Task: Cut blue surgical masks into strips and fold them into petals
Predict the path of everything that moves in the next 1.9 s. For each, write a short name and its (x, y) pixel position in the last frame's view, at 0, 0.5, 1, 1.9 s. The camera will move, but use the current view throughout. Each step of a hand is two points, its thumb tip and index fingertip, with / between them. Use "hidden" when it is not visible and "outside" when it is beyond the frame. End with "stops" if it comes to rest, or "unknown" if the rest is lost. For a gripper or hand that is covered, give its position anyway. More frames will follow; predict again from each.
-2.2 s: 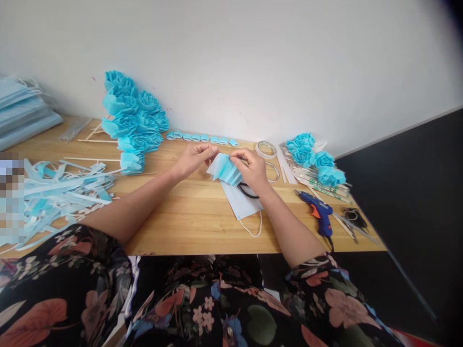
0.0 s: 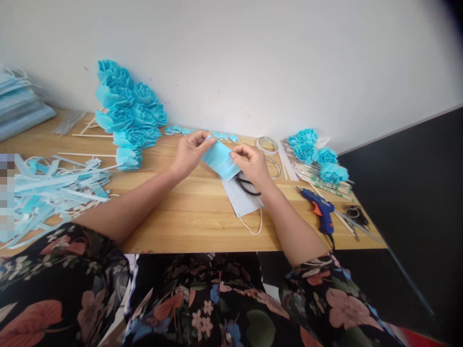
blue cut piece of mask fabric: (221, 159) (215, 152) (215, 151) (223, 151)
left hand: (218, 139)/(212, 144) (207, 132)/(201, 135) (209, 133)/(203, 136) (212, 137)/(206, 139)
right hand: (231, 154)/(232, 158) (232, 155)/(235, 157) (232, 156)/(235, 153) (242, 146)/(251, 156)

